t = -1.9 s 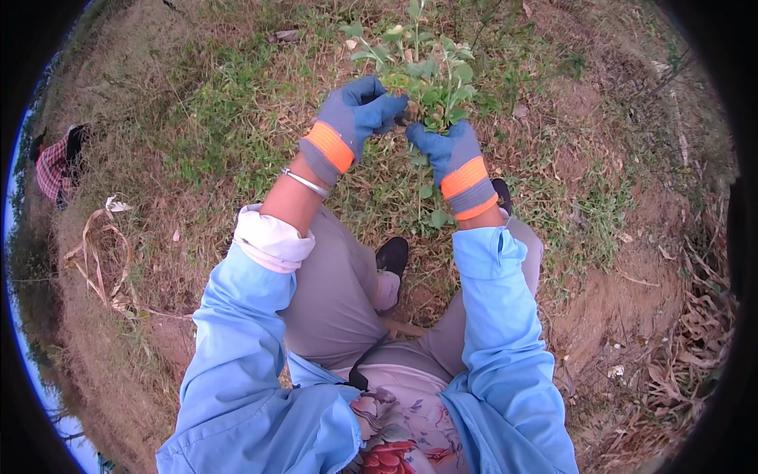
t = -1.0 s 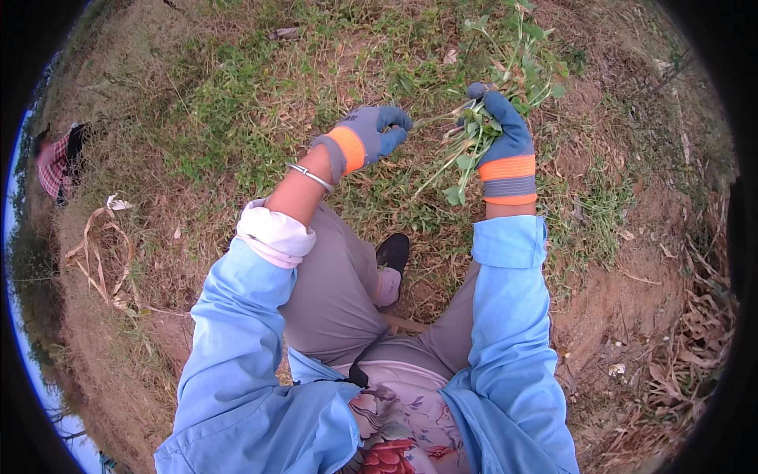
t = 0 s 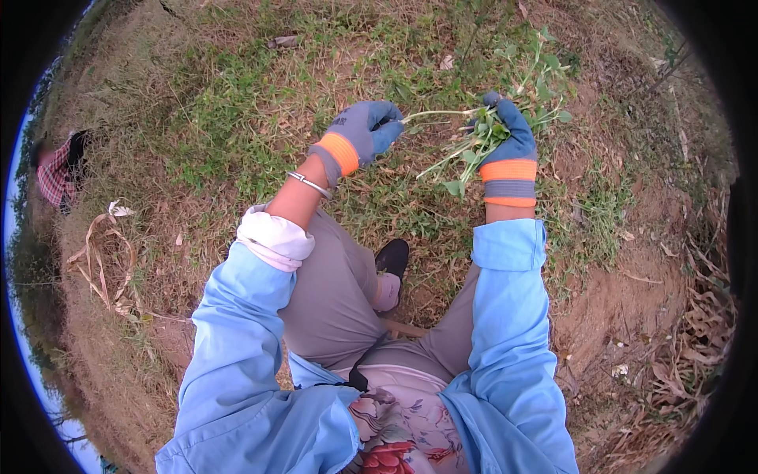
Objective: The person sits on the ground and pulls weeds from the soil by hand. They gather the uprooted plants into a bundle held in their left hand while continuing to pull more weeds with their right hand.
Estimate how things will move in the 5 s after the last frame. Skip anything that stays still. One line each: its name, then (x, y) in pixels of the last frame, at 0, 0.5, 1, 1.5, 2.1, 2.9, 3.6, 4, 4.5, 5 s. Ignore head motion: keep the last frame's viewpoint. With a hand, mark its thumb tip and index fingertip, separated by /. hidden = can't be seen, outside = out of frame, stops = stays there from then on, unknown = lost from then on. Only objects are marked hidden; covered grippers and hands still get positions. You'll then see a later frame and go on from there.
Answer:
bundle of leafy green weeds: (503, 114) (494, 110) (488, 109) (491, 101) (431, 113) (444, 105) (456, 102) (458, 100) (463, 106) (453, 109)
thin pale green stem: (405, 120) (377, 112) (371, 127) (366, 128) (393, 140) hidden hidden hidden hidden hidden
left hand: (401, 129)/(396, 126) (380, 93)/(381, 96) (360, 86)/(364, 86) (338, 76)/(340, 77) (372, 80)/(373, 78) (396, 99)/(396, 96) (415, 147)/(411, 135) (416, 146)/(412, 136) (417, 146)/(410, 138) (405, 138)/(411, 126)
right hand: (507, 107)/(495, 98) (483, 115)/(473, 105) (462, 128)/(458, 111) (464, 119)/(466, 112) (409, 140)/(408, 129) (421, 128)/(417, 118) (438, 118)/(427, 109) (438, 117)/(432, 108) (440, 121)/(434, 117) (437, 135)/(426, 129)

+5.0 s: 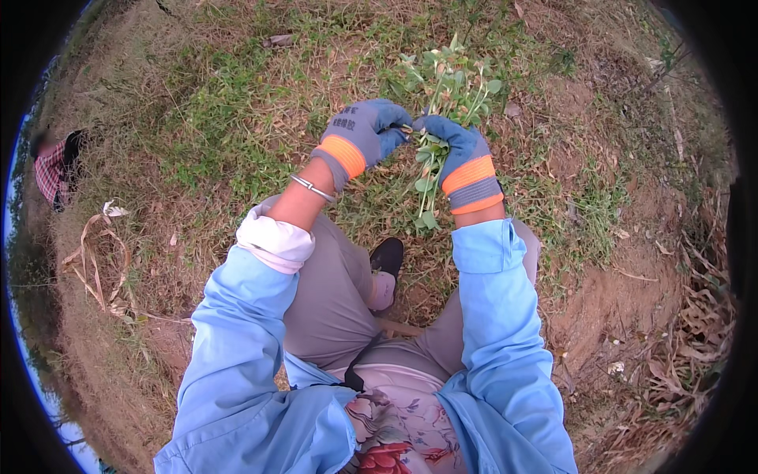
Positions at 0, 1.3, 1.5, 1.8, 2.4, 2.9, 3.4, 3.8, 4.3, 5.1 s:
bundle of leafy green weeds: (447, 107) (453, 103) (457, 104) (470, 101) (425, 111) (422, 113) (432, 107) (429, 107) (435, 106) (389, 130)
left hand: (399, 136)/(405, 124) (396, 130)/(401, 119) (396, 133)/(400, 122) (380, 109)/(382, 99) (386, 105)/(386, 96) (387, 107)/(385, 104) (399, 117)/(393, 121) (401, 114)/(399, 117) (394, 111)/(385, 105) (359, 77)/(358, 70)
right hand: (430, 133)/(420, 127) (435, 133)/(424, 121) (437, 125)/(435, 119) (444, 128)/(442, 124) (406, 142)/(403, 127) (403, 143)/(403, 130) (419, 125)/(417, 118) (413, 128)/(407, 119) (412, 132)/(414, 120) (408, 161)/(404, 132)

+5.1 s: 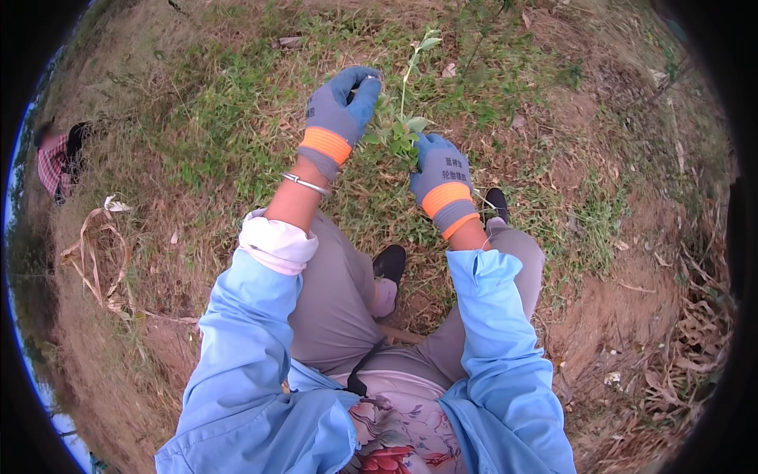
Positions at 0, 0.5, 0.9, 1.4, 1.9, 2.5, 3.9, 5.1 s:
bundle of leafy green weeds: (400, 137) (388, 147) (423, 131) (470, 116) (436, 123) (437, 120) (466, 120) (476, 119)
small leafy sprig: (406, 73) (377, 72) (303, 62) (317, 65) (374, 77) (374, 74) hidden hidden
left hand: (374, 84)/(373, 77) (383, 97)/(379, 91) (320, 68)/(317, 68) (327, 76)/(326, 75) (383, 99)/(385, 95) (388, 98)/(386, 96) (428, 163)/(415, 163) (280, 187)/(283, 188)
right hand: (417, 169)/(414, 141) (410, 177)/(406, 151) (422, 166)/(436, 147) (442, 133)/(450, 133) (412, 140)/(410, 140) (415, 144)/(411, 142) (448, 130)/(446, 125) (456, 142)/(457, 131)

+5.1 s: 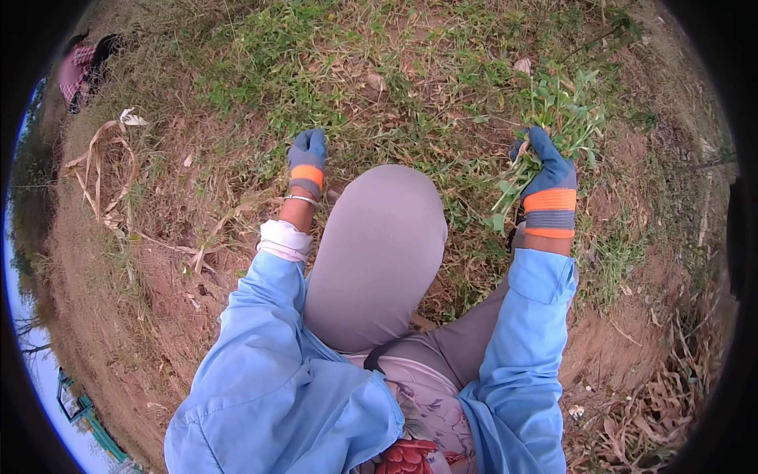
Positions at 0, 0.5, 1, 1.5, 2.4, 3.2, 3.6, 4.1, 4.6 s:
bundle of leafy green weeds: (557, 128) (549, 128) (549, 131) (545, 131) (538, 130) (546, 141) (546, 140) (549, 143) (543, 145)
left hand: (320, 131)/(322, 132) (307, 155)/(310, 156) (256, 170)/(259, 169) (325, 138)/(323, 126) (348, 127)/(343, 122) (381, 114)/(378, 106) (377, 129)/(372, 128) (386, 126)/(382, 126) (370, 118)/(373, 111)
right hand: (530, 143)/(533, 132) (534, 136)/(531, 135) (535, 140)/(529, 139) (537, 139)/(528, 138) (528, 141)/(526, 139) (535, 153)/(534, 155) (534, 157)/(534, 154) (537, 163)/(534, 159) (532, 165)/(531, 162)

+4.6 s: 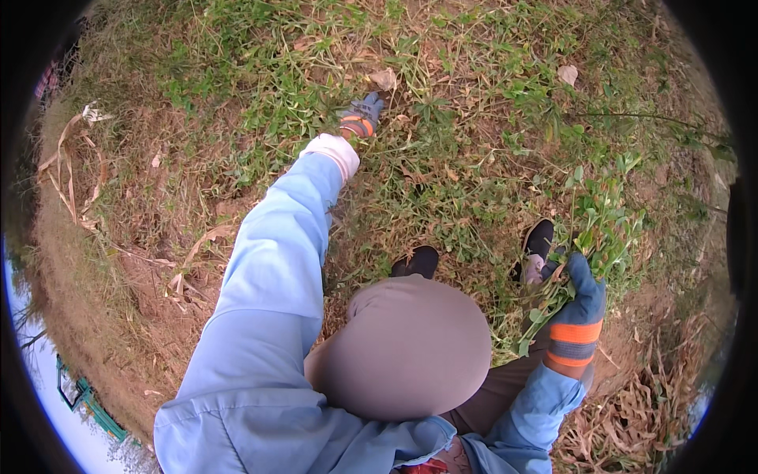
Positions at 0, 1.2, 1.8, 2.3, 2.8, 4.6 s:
bundle of leafy green weeds: (595, 237) (597, 237) (584, 227) (580, 224) (596, 246) (642, 286)
long branching weed with dry leaves: hidden (386, 102) (300, 93) (211, 232) hidden (548, 321)
left hand: (375, 111)/(379, 101) (381, 120)/(379, 117) (285, 85)/(296, 106) (101, 189)/(164, 227) unknown
right hand: (577, 263)/(573, 247) (582, 261)/(576, 245) (564, 250)/(553, 235) (561, 251)/(544, 231) (580, 265)/(556, 246) (621, 304)/(597, 281)

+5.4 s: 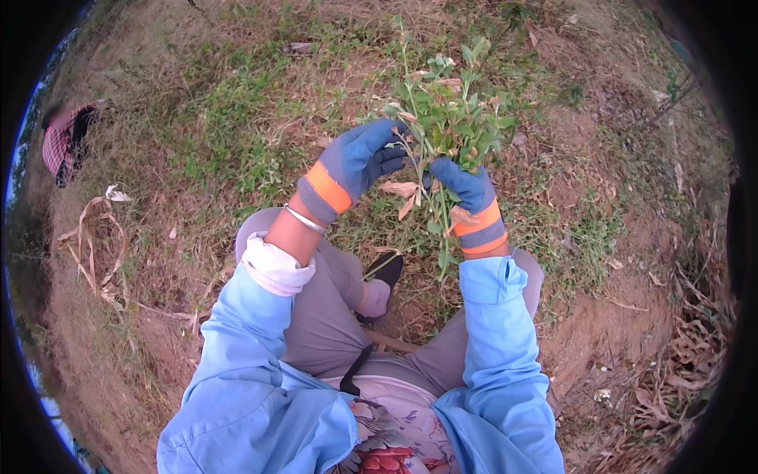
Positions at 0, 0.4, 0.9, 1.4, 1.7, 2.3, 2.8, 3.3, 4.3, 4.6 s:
bundle of leafy green weeds: (455, 135) (441, 137) (456, 133) (463, 137) (481, 132) (538, 148) (564, 159) (590, 171) (473, 141) (515, 147)
long branching weed with dry leaves: (412, 164) (395, 165) (398, 164) (407, 168) (390, 167) (352, 148) (342, 133) (336, 140) (391, 151) (367, 164)
left hand: (390, 131)/(405, 129) (375, 126)/(383, 123) (397, 143)/(396, 136) (411, 154)/(411, 147) (387, 139)/(388, 135) (329, 117)/(324, 116) (305, 112)/(301, 113) (305, 112)/(300, 110) (410, 147)/(408, 145) (380, 130)/(376, 133)
right hand: (439, 165)/(429, 145) (426, 167)/(417, 148) (436, 157)/(436, 145) (440, 163)/(437, 148) (464, 160)/(454, 151) (529, 149)/(519, 144) (557, 156)/(550, 146) (577, 167)/(569, 165) (446, 166)/(448, 151) (490, 157)/(490, 148)

